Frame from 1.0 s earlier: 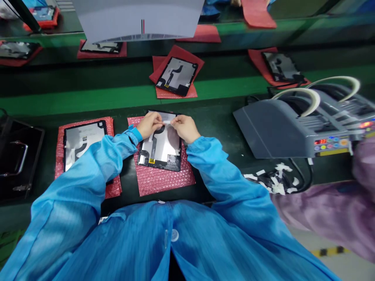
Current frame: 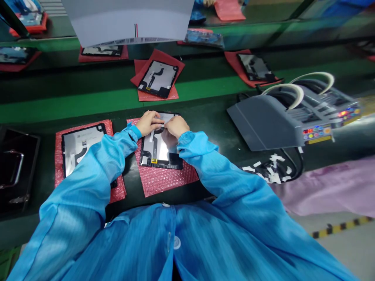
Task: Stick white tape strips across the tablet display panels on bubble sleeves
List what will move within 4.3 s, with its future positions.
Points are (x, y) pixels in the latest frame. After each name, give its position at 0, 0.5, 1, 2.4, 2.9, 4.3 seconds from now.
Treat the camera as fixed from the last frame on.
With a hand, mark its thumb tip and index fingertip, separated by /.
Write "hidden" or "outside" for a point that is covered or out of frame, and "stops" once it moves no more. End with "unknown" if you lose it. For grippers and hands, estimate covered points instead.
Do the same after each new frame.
tablet display panel on red bubble sleeve: (158, 79) (158, 79) (158, 79) (138, 76) (176, 144) (171, 154)
tablet display panel on red bubble sleeve: (256, 68) (256, 68) (256, 68) (256, 68) (256, 68) (204, 64)
right hand: (166, 127)/(166, 126) (166, 126)/(166, 126) (169, 126)/(169, 123) (147, 79)/(146, 76) (184, 137)/(180, 123) (209, 68)/(217, 68)

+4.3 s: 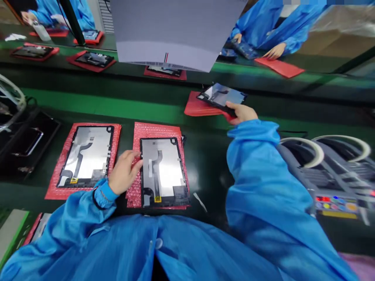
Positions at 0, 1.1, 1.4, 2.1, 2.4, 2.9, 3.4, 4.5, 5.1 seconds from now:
tablet display panel on red bubble sleeve: (221, 97) (166, 167) stops
white tape strip: hidden (298, 218) (298, 218) (163, 150) stops
white tape strip: hidden hidden hidden hidden hidden hidden hidden (260, 197) (190, 166)
white tape strip: hidden hidden hidden hidden hidden hidden (317, 218) (292, 191) (200, 151)
left hand: (142, 160)/(141, 154) (140, 169)/(136, 153) (149, 157)/(147, 149) (153, 164)/(161, 157) (154, 165)/(161, 156) (154, 164)/(161, 150) (184, 207)/(195, 191) (208, 182)/(205, 173) (185, 163)/(179, 165)
right hand: (226, 102)/(233, 104) (302, 217)/(291, 222) (319, 223)/(318, 228) (165, 148)/(166, 153) (165, 148)/(165, 152) (169, 149)/(173, 147) (325, 219)/(314, 227) (260, 197)/(288, 199) (190, 165)/(201, 156)

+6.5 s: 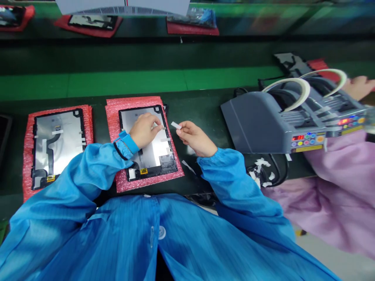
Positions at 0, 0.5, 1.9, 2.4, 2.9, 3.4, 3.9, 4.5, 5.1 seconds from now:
tablet display panel on red bubble sleeve: (148, 143) (148, 143) (148, 143) (147, 143) (96, 144) (59, 148) (62, 142) stops
white tape strip: (176, 125) (168, 130) (165, 135) (82, 139) stops
white tape strip: hidden hidden hidden hidden hidden hidden (295, 157) (164, 134) (138, 132)
left hand: (162, 127)/(160, 128) (162, 128)/(160, 132) (161, 134)/(158, 137) (114, 145)/(111, 149) (63, 150)/(69, 151) (25, 157)/(31, 160) (126, 142)/(125, 138) (134, 148)/(142, 137) (135, 149)/(143, 136)
right hand: (171, 131)/(178, 130) (170, 130)/(173, 131) (166, 134)/(171, 136) (168, 135)/(172, 138) (103, 133)/(113, 109) (102, 175)/(98, 159) (301, 159)/(288, 164) (167, 134)/(172, 138) (143, 128)/(145, 131)

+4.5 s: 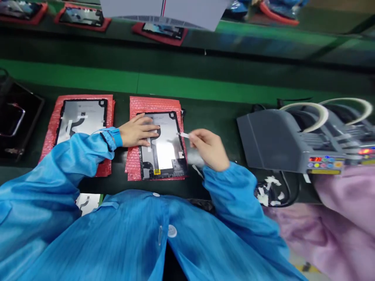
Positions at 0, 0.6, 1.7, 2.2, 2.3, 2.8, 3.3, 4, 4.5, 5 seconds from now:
white tape strip: (184, 135) (157, 130) (156, 126) stops
white tape strip: hidden hidden hidden (313, 176) (310, 174) (239, 159) (191, 140) (181, 143) stops
white tape strip: hidden hidden (313, 175) (347, 184) (346, 183) (277, 145) (207, 123) (193, 128) stops
left hand: (149, 145)/(157, 136) (150, 146)/(158, 135) (187, 179)/(191, 162) (191, 184)/(196, 165) (195, 181)/(198, 163) (218, 158)/(211, 151) (187, 137)/(180, 142) (175, 141)/(172, 145) (175, 141)/(171, 145) (174, 141)/(170, 140)
right hand: (187, 135)/(190, 140) (161, 127)/(161, 131) (323, 177)/(312, 184) (330, 178)/(329, 189) (317, 174)/(329, 187) (246, 163)/(270, 159) (196, 140)/(208, 132) (185, 142)/(196, 135) (185, 142)/(194, 134) (183, 142)/(193, 135)

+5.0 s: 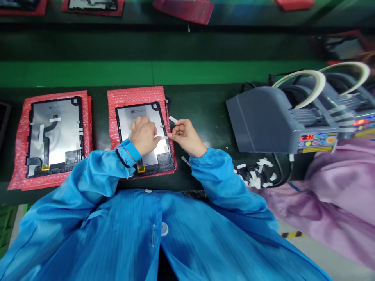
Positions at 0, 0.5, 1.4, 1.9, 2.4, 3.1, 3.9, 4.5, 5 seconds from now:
tablet display panel on red bubble sleeve: (145, 139) (145, 139) (145, 139) (145, 139) (142, 146) (136, 148) (129, 146) (50, 144) (49, 141)
tablet display panel on red bubble sleeve: (347, 48) (347, 48) (347, 48) (347, 48) (347, 48) (347, 48) (347, 48) (347, 48) (243, 55)
white tape strip: (173, 119) (166, 129) (163, 133) (162, 130) stops
left hand: (158, 135)/(155, 134) (159, 128)/(157, 131) (157, 132)/(155, 136) (135, 129)/(132, 124) (115, 137)/(112, 137) (113, 139)/(115, 141) (114, 144)/(111, 135) (22, 152)/(18, 146) unknown
right hand: (167, 135)/(177, 126) (169, 129)/(173, 130) (165, 132)/(168, 134) (167, 131)/(170, 134) (165, 135)/(168, 135) (157, 127)/(161, 128) (146, 125)/(151, 127) (65, 135)/(74, 132) unknown

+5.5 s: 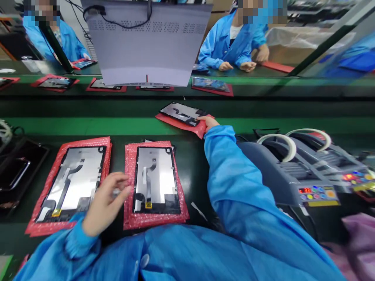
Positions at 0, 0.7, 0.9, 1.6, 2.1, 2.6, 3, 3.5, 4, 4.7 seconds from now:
tablet display panel on red bubble sleeve: (183, 114) (171, 192) (169, 187) (152, 184) (154, 182) stops
white tape strip: hidden hidden hidden hidden (307, 213) (198, 181) (153, 165) stops
left hand: (130, 187)/(129, 178) (157, 200)/(154, 183) (147, 183)/(145, 178) (128, 186)/(124, 170) (133, 186)/(129, 177) (145, 177)/(153, 172) (145, 182)/(153, 170) (145, 182)/(153, 169) (144, 181)/(151, 167) (180, 215)/(186, 199)
right hand: (195, 117)/(194, 116) (192, 188)/(193, 187) (187, 184)/(190, 182) (169, 183)/(172, 179) (315, 216)/(300, 219) (203, 182)/(204, 185) (155, 163)/(156, 166) (155, 162)/(155, 165) (187, 168)/(190, 168) (332, 224)/(323, 230)

